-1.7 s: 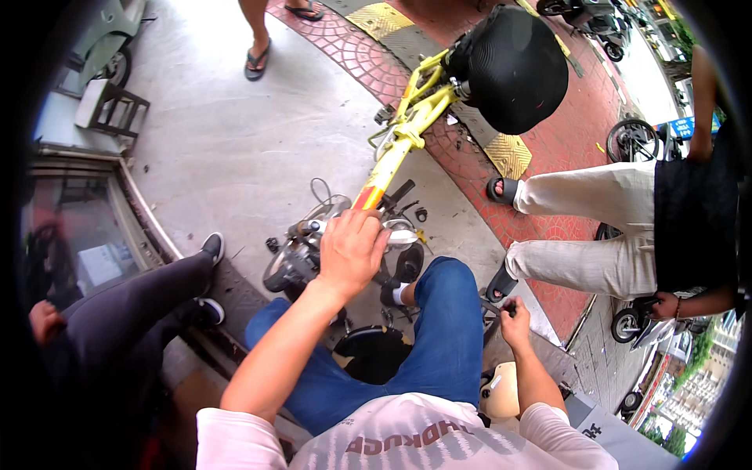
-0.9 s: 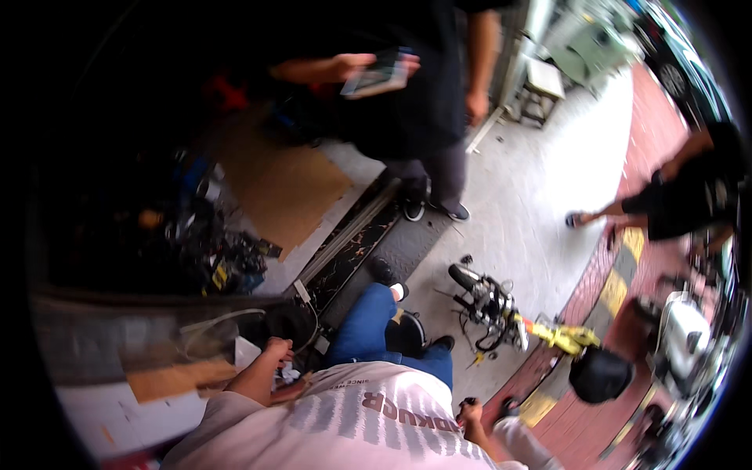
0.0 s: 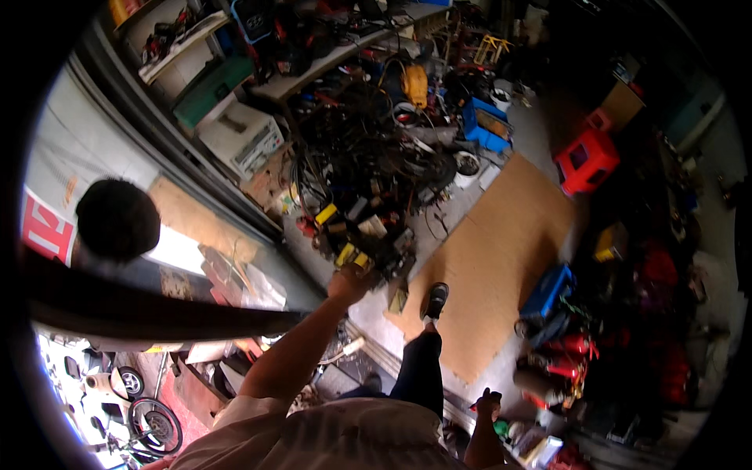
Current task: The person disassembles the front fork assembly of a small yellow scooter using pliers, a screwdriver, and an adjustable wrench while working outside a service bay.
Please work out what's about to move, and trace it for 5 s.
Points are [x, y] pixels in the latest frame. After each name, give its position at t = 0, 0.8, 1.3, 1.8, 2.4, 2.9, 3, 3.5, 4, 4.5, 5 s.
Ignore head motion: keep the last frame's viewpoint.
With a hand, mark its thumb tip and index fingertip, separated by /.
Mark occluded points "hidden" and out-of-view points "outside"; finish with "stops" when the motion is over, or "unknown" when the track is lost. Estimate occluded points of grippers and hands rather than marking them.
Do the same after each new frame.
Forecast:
large silver adjustable wrench: hidden hidden hidden hidden [327, 130] [341, 141] [350, 147] [455, 195] [393, 303] [320, 414] outside
red-handled pliers: [482, 402] [379, 132] [335, 119] hidden hidden hidden hidden hidden hidden hidden hidden
left hand: [370, 275]/[360, 270] [274, 115]/[262, 95] [270, 117]/[262, 99] [277, 110]/[267, 92] [275, 114]/[266, 91] [277, 115]/[268, 92] [278, 116]/[267, 94] [352, 138]/[330, 133] [402, 432]/[410, 431] [406, 449]/[410, 445] outside
right hand: [483, 395]/[486, 396] [389, 127]/[386, 129] [333, 120]/[339, 118] [325, 129]/[333, 123] [319, 130]/[318, 136] [354, 154]/[356, 149] [370, 163]/[372, 157] [439, 189]/[438, 200] [421, 265]/[424, 267] [322, 420]/[329, 413] outside

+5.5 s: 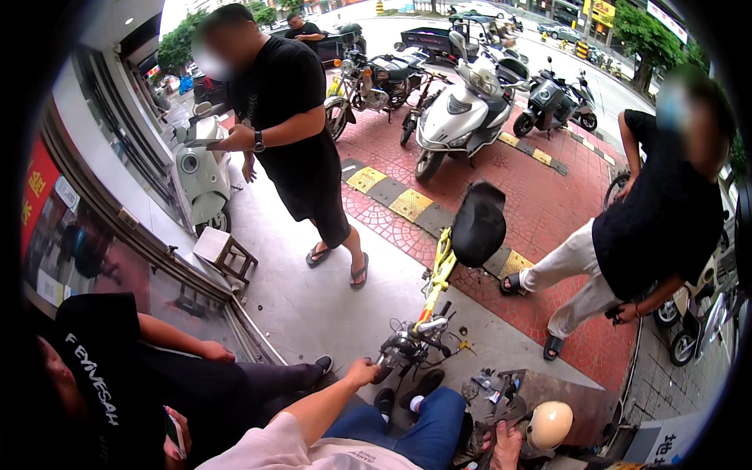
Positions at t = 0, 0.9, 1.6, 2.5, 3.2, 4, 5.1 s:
large silver adjustable wrench: [505, 428] [480, 311] [482, 327] [468, 316] [464, 314] stops
small yellow folding scooter: [423, 317] [419, 305] [410, 285] [427, 294] [427, 296] [431, 294] [431, 290]
left hand: [375, 369]/[373, 372] [430, 361]/[425, 353] [445, 326]/[441, 322] [451, 328]/[444, 317] stops
right hand: [497, 421]/[491, 429] [476, 306]/[478, 312] [478, 323]/[483, 329] [462, 312]/[476, 318] [457, 310]/[472, 317] [455, 313]/[475, 317] [457, 316]/[479, 317]

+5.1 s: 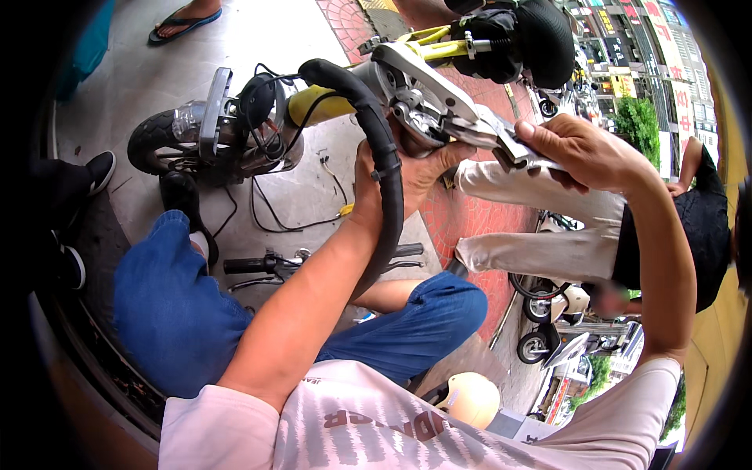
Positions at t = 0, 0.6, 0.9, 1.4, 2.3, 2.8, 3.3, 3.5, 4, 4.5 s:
large silver adjustable wrench: [511, 146] [540, 170] [540, 158] [540, 170] [522, 134] [524, 143] [540, 170] [535, 158] [551, 115] [529, 128]
left hand: [473, 150]/[441, 111] [473, 150]/[443, 111] [471, 146]/[440, 109] [462, 151]/[443, 120] [465, 148]/[436, 116] [465, 150]/[431, 114] [465, 154]/[434, 116] [468, 153]/[438, 114] [479, 127]/[451, 104] [472, 131]/[437, 107]
right hand: [521, 133]/[545, 174] [589, 226]/[600, 205] [621, 224]/[623, 204] [630, 230]/[612, 187] [512, 114]/[493, 124] [515, 120]/[512, 144] [521, 140]/[504, 158] [525, 134]/[509, 152] [532, 96]/[529, 116] [520, 112]/[513, 129]

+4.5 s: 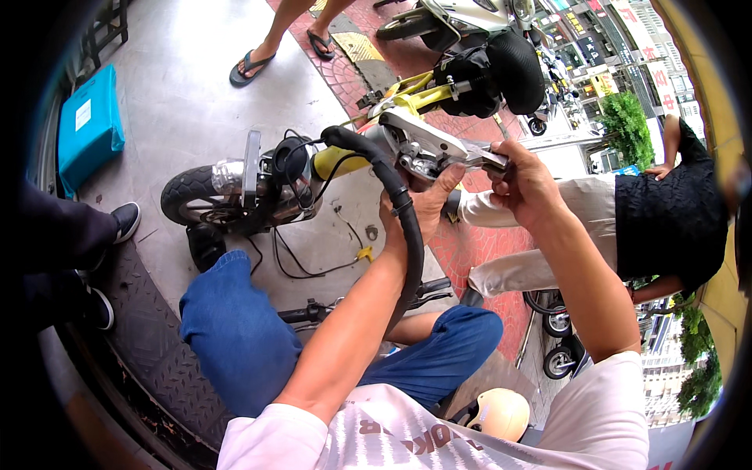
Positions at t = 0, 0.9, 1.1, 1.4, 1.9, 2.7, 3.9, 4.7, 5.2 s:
large silver adjustable wrench: [508, 155] [511, 161] [509, 158] [508, 151] [523, 160] [513, 114] [520, 111] [523, 119] [521, 124]
left hand: [461, 168]/[431, 152] [462, 170]/[427, 147] [462, 170]/[432, 150] [464, 171]/[435, 154] [467, 181]/[457, 170] [455, 143]/[449, 146] stops
right hand: [498, 144]/[495, 159] [498, 144]/[494, 165] [496, 144]/[492, 161] [526, 136]/[516, 138] [585, 139]/[578, 159] [581, 93]/[583, 114] [590, 101]/[595, 114] [612, 109]/[612, 129] [624, 112]/[619, 135]

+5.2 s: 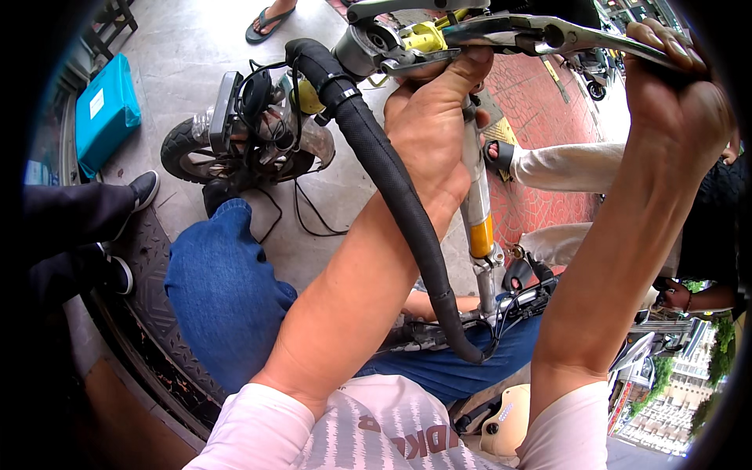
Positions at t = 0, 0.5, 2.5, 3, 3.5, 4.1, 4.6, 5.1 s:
large silver adjustable wrench: [576, 38] [580, 38] hidden [561, 42] [564, 42] [623, 60] [632, 76] [636, 76]
small yellow folding scooter: [356, 61] [366, 61] [374, 58] [379, 62] [384, 59] [374, 57] [375, 57] [380, 53]
left hand: [476, 46]/[472, 60] [453, 49]/[450, 65] [467, 43]/[458, 65] [468, 46]/[459, 66] [467, 43]/[455, 65] [458, 49]/[451, 65] [450, 59]/[449, 70] [453, 63]/[451, 70]

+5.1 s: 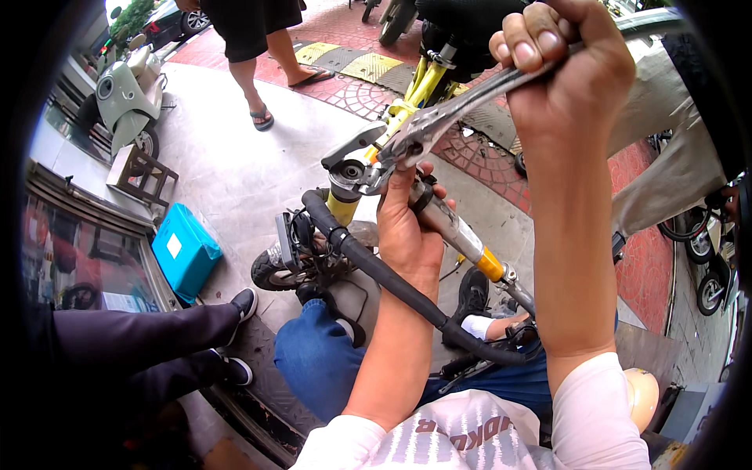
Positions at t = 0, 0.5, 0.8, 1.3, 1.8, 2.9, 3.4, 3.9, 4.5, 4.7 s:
large silver adjustable wrench: [499, 85] [510, 101] [521, 150] [525, 199] [537, 185] [564, 227] [501, 213] [485, 251] [469, 238] hidden
small yellow folding scooter: [355, 182] [360, 181] [354, 180] [364, 179] [355, 176] [366, 180] [366, 170] [351, 198] [353, 203] [355, 193]
yellow Y-shaped socket wrench: [463, 257] [463, 257] [463, 257] [463, 257] [463, 257] [463, 257] [463, 257] [463, 257] [453, 251] [468, 228]
left hand: [399, 163]/[409, 160] [377, 168]/[410, 159] [380, 162]/[414, 154] [378, 161]/[415, 155] [373, 164]/[408, 151] [379, 168]/[422, 172] [485, 243]/[480, 238] [465, 266]/[452, 261] [454, 261]/[446, 260] [456, 254]/[449, 255]
right hand: outside/[581, 47] [579, 18]/[592, 59] [627, 117]/[621, 152] [620, 208]/[586, 214] [611, 208]/[588, 202] [616, 235]/[599, 235] [490, 217]/[498, 211] [484, 259]/[491, 253] [459, 260]/[457, 257] [467, 236]/[469, 232]

